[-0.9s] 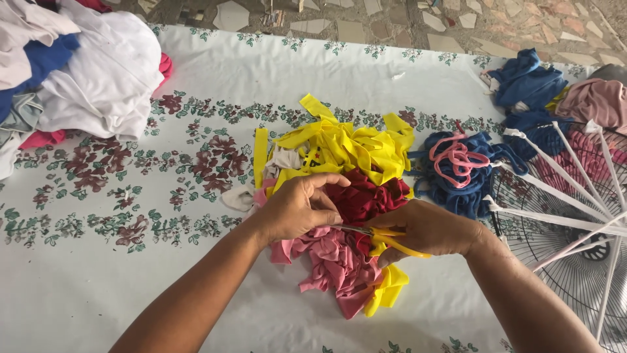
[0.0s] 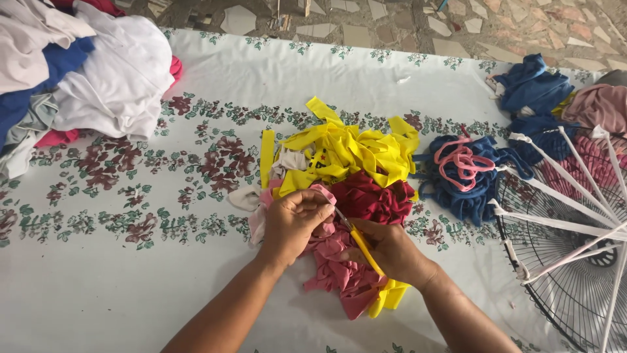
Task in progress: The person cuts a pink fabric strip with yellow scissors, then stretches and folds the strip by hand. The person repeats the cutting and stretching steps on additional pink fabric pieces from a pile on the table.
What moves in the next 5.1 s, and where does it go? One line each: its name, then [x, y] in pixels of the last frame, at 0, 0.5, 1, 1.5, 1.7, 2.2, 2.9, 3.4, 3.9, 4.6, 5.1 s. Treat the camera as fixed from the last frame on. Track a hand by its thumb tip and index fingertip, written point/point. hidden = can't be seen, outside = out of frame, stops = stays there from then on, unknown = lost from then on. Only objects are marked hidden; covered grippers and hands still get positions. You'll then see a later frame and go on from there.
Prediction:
yellow-handled scissors: [356, 236] [349, 239] [346, 238] [368, 219] [354, 213] [368, 194] [358, 199] [349, 198] [356, 186] [461, 190] [398, 191]
pink fabric strip: [323, 206] [322, 205] [321, 206] [314, 209] [318, 207] [324, 213] [323, 215] [318, 209] [318, 211] [360, 213] [342, 216]
left hand: [330, 203]/[326, 198] [325, 206]/[328, 204] [323, 208]/[327, 205] [316, 203]/[314, 203] [312, 215]/[311, 213] [331, 215]/[327, 209] [332, 226]/[327, 228] [323, 214]/[325, 218] [289, 188]/[286, 190] [325, 211]/[320, 209] [311, 206]/[305, 201]
right hand: [343, 259]/[346, 223] [337, 259]/[329, 234] [335, 259]/[331, 236] [350, 242]/[353, 213] [338, 235]/[349, 195] [332, 217]/[343, 192] [329, 223]/[338, 198] [325, 218]/[331, 198] [334, 199]/[343, 184] [418, 200]/[430, 175] [370, 218]/[377, 196]

